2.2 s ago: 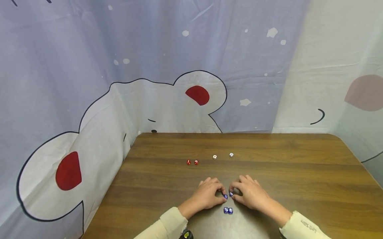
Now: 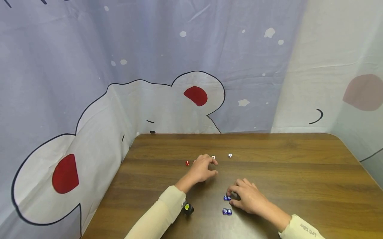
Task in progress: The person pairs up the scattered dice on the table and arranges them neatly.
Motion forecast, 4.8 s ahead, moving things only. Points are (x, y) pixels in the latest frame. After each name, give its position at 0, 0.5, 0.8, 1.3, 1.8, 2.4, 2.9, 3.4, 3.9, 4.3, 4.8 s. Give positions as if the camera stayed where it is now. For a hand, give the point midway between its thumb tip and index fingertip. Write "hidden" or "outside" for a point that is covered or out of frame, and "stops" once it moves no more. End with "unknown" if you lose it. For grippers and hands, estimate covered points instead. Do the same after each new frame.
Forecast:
white die with red dot: (214, 157) (214, 157) (214, 158) (214, 158) (215, 160) (216, 162) (218, 165) (219, 167) (219, 170) (220, 173) (221, 176)
left hand: (215, 168) (211, 157) (211, 157) (211, 158) (212, 160) (214, 163) (215, 165) (215, 167) (216, 170) (217, 173) (218, 177)
right hand: (227, 197) (227, 198) (227, 197) (227, 198) (228, 198) (227, 195) (228, 187) (229, 178) (230, 170) (230, 164) (231, 158)

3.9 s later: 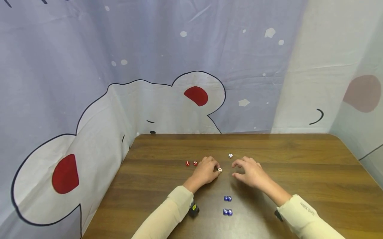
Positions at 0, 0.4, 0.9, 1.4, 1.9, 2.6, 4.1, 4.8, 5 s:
white die with red dot: (220, 170) (221, 173) (222, 176) (223, 180) (223, 183) (224, 186) stops
white die with blue dots: (230, 155) (230, 155) (230, 155) (230, 155) (230, 156) (230, 155) (232, 160) (233, 169) (234, 171)
left hand: (217, 170) (217, 173) (218, 177) (220, 180) (221, 183) (221, 186) stops
right hand: (230, 170) (230, 165) (231, 159) (231, 156) (229, 155) (228, 155) (230, 162) (231, 170) (232, 172)

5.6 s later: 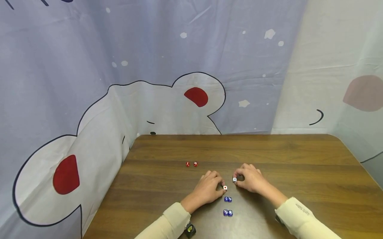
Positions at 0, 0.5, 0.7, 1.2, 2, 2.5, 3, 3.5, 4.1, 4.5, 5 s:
white die with blue dots: (235, 180) (234, 185) (232, 186) stops
red die: (188, 164) (188, 164) (188, 164) (188, 164) (188, 164) (188, 164) (188, 164) (188, 165) (195, 173) (201, 182) (207, 192)
left hand: (222, 188) (222, 188) (222, 188) (223, 188) (206, 171) (193, 164) (187, 164) (187, 165) (194, 174) (199, 182) (205, 192)
right hand: (233, 180) (231, 185) (230, 187) (229, 188) stops

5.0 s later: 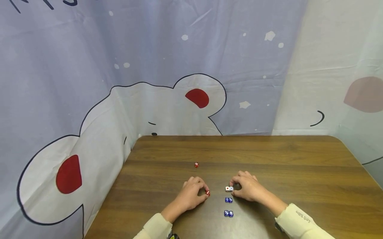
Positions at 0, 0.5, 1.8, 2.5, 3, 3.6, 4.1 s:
red die: (208, 193) (214, 205) (226, 224) (227, 223) stops
red die: (196, 165) (196, 165) (196, 165) (196, 165) (196, 165) (197, 164) (225, 166)
left hand: (206, 193) (212, 205) (223, 223) (226, 223) stops
right hand: (229, 190) (229, 190) (218, 177) (201, 165) (196, 166) (196, 166) (222, 168)

